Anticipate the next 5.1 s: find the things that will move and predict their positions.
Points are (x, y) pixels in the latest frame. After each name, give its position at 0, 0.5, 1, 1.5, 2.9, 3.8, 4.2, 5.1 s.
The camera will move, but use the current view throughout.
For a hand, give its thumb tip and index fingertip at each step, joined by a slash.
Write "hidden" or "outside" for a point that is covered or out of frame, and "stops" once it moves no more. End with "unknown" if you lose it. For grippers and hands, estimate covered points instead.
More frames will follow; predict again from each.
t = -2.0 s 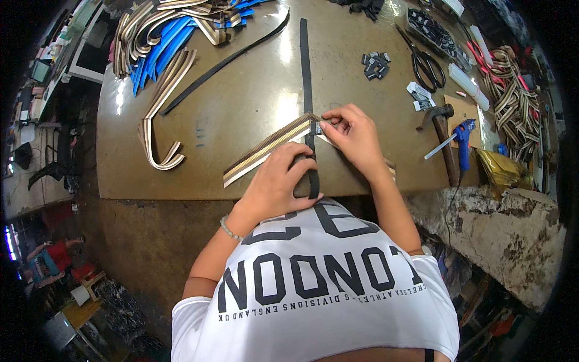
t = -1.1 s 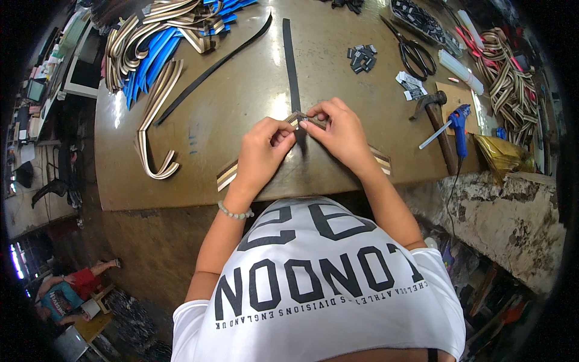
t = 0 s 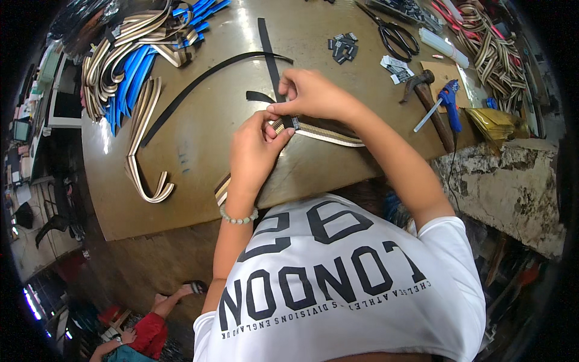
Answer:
striped V-shaped strap: (300, 129) (300, 127) (298, 124) (292, 120) (296, 127) (296, 127) (296, 127) (278, 131)
claw hammer: (430, 101) (430, 101) (430, 101) (430, 101) (432, 107) (435, 109) (435, 109) (337, 142)
left hand: (291, 133)/(274, 119) (292, 133)/(277, 120) (291, 132)/(278, 118) (291, 130)/(286, 109) outside (265, 252)/(270, 247) (277, 233)/(264, 223) (266, 154)/(263, 146)
right hand: (274, 108)/(287, 95) (285, 110)/(269, 74) (279, 97)/(284, 88) (329, 139)/(302, 125) (448, 141)/(456, 144) (388, 241)/(375, 229) (386, 207)/(380, 203) (334, 157)/(334, 142)

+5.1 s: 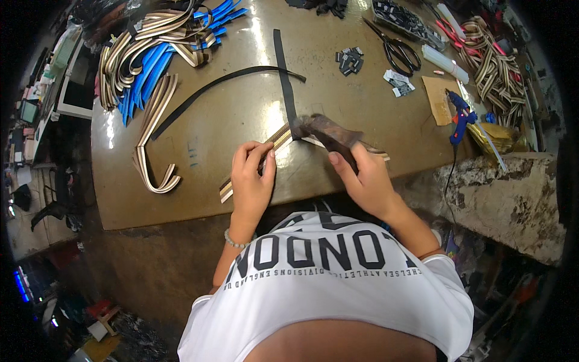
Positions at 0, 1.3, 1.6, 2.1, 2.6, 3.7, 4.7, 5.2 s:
striped V-shaped strap: (285, 134) (292, 138) (304, 138) (303, 119) (296, 123) (305, 122) (303, 121) (298, 120)
black webbing strip: (288, 92) (308, 89) (306, 92) (298, 128) (298, 136) (297, 139) (300, 138) (304, 140)
claw hammer: (339, 147) (422, 142) stops
blue hot glue gun: (462, 114) (462, 114) (462, 114) (462, 114) (462, 114) (462, 114) (461, 116) (412, 82)
left hand: (271, 155)/(269, 148) (285, 133)/(289, 143) (286, 129)/(278, 118) (285, 119)/(277, 113) (288, 125)/(298, 113) (283, 124)/(291, 114) (286, 121)/(290, 112) (287, 134)/(281, 130)
right hand: (336, 160)/(337, 147) (293, 126)/(286, 134) (299, 134)/(298, 141) (307, 128)/(291, 110) (304, 135)/(299, 128) (412, 88)/(415, 83) (461, 133)/(466, 148) (415, 97)/(414, 88)

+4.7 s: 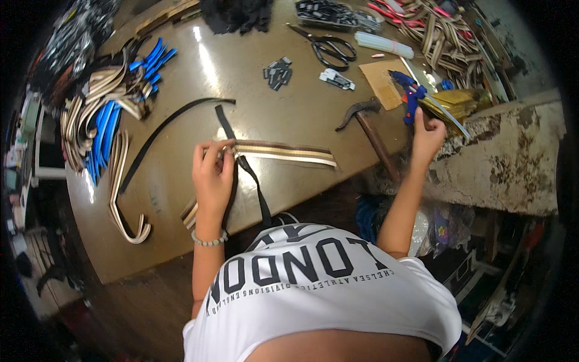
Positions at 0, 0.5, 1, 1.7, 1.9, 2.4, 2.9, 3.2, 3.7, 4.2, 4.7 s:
black webbing strip: (244, 165) (247, 166) (247, 166) (244, 171) (245, 174) (228, 133) stops
blue hot glue gun: (412, 92) (331, 81) (418, 98) (404, 109) (404, 109) (419, 95) (258, 122) (256, 125) (340, 86) (411, 104) (411, 104)
white printed label strip: (337, 79) (337, 79) (337, 79) (337, 79) (337, 79) (337, 79) (337, 79) (337, 79) (337, 79) (337, 79) (346, 68)
left hand: (228, 151)/(229, 142) (232, 164)/(226, 161) (234, 170)/(238, 147) (236, 170)/(241, 144) (236, 169)/(240, 145) (242, 167)/(234, 145) (232, 167)/(229, 148) (233, 165)/(231, 149) (232, 165)/(229, 149) (229, 167)/(224, 149) (223, 168)/(221, 156)
right hand: (416, 110)/(426, 122) (346, 92)/(347, 82) (414, 95)/(422, 100) (261, 185)/(253, 179) (273, 194)/(268, 184) (409, 91)/(419, 90) (267, 125)/(279, 102) (264, 128)/(278, 105) (349, 95)/(349, 88) (364, 88)/(365, 85) (355, 72)/(356, 70)

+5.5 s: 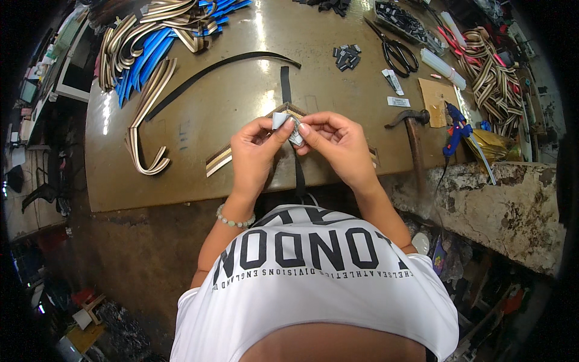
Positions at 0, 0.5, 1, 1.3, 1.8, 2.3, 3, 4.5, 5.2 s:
striped V-shaped strap: (288, 109) (288, 109) (288, 109) (288, 109) (288, 109) (288, 109) (288, 109) (286, 114) (298, 119)
black webbing strip: (287, 92) (287, 92) (287, 92) (287, 92) (287, 92) (287, 92) (287, 92) (287, 92) (302, 118)
white printed label strip: (288, 127) (276, 130) (286, 137) (275, 129) (282, 133) (270, 141) (264, 143) (243, 109) (254, 107)
left hand: (289, 127)/(289, 122) (276, 123)/(274, 123) (287, 129)/(310, 130) (283, 117)/(298, 114) (292, 130)/(294, 121) (292, 134)/(289, 118) (289, 136)/(288, 127) (277, 118)/(272, 117) (278, 118)/(276, 115)
right hand: (301, 130)/(295, 120) (293, 139)/(290, 129) (287, 142)/(289, 122) (298, 133)/(297, 119) (304, 131)/(295, 124) (303, 138)/(300, 120) (301, 136)/(295, 129) (288, 115)/(299, 114) (293, 103)/(288, 95)

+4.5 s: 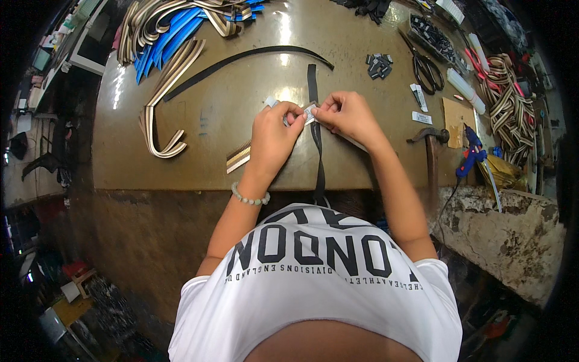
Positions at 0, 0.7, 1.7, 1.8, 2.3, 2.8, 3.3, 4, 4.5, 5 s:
striped V-shaped strap: (312, 114) (324, 121) (320, 117) (319, 115) (299, 114) (314, 126) outside hidden hidden hidden
black webbing strip: (317, 136) (330, 120) (311, 76) (311, 76) (311, 76) (333, 85) outside hidden hidden hidden
claw hammer: (432, 158) (432, 158) (432, 147) (432, 154) (340, 105) (414, 115) (408, 135) (400, 135) (402, 140) (402, 140)
white printed label strip: (271, 102) (282, 102) (263, 93) (260, 92) (262, 107) (273, 102) hidden hidden hidden (291, 124)
left hand: (303, 117)/(298, 114) (305, 116)/(302, 113) (304, 110)/(303, 96) (286, 109)/(283, 98) (291, 125)/(285, 111) (295, 122)/(291, 113) outside (327, 49)/(301, 58) (309, 92)/(315, 92) (304, 116)/(302, 106)
right hand: (314, 114)/(325, 115) (321, 103)/(317, 95) (421, 130)/(434, 125) (430, 152)/(437, 152) (340, 125)/(345, 128) (407, 125)/(410, 123) (408, 140)/(418, 144) (398, 142)/(409, 140) (357, 90)/(359, 78) (322, 97)/(327, 92)

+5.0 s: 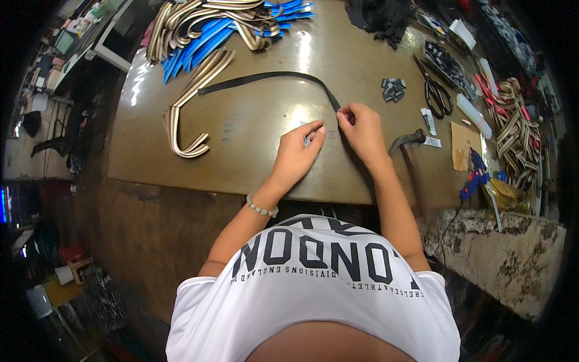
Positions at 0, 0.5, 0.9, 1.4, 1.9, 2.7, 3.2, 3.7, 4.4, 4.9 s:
black webbing strip: (276, 73) (280, 75) (288, 107) (329, 112) (331, 121) (329, 130) (326, 124) (322, 134) stops
blue hot glue gun: (476, 175) (476, 175) (476, 175) (476, 175) (476, 175) (375, 132) (365, 119) (453, 109) (471, 165) (471, 165)
white printed label strip: (308, 139) (304, 150) (303, 157) (310, 162) (301, 154) (297, 160) (298, 161) (279, 150) (161, 106) (280, 86)
striped V-shaped strap: (174, 107) (174, 107) (174, 107) (174, 107) (174, 107) (174, 107) (174, 107) (174, 107) (183, 85) (336, 118)
left hand: (322, 132)/(320, 123) (322, 142)/(319, 136) (327, 157)/(320, 163) (326, 180)/(311, 182) (319, 180)/(323, 159) (317, 190)/(321, 167) (317, 193)/(322, 168) (303, 173)/(299, 156) (176, 94)/(171, 98) (323, 122)/(310, 115)
right hand: (338, 116)/(343, 112) (328, 131)/(334, 126) (331, 137)/(325, 142) (323, 51)/(329, 47) (430, 171)/(437, 183) (370, 143)/(380, 123) (362, 128)/(372, 112) (444, 121)/(455, 111) (439, 152)/(441, 138) (345, 123)/(342, 112)

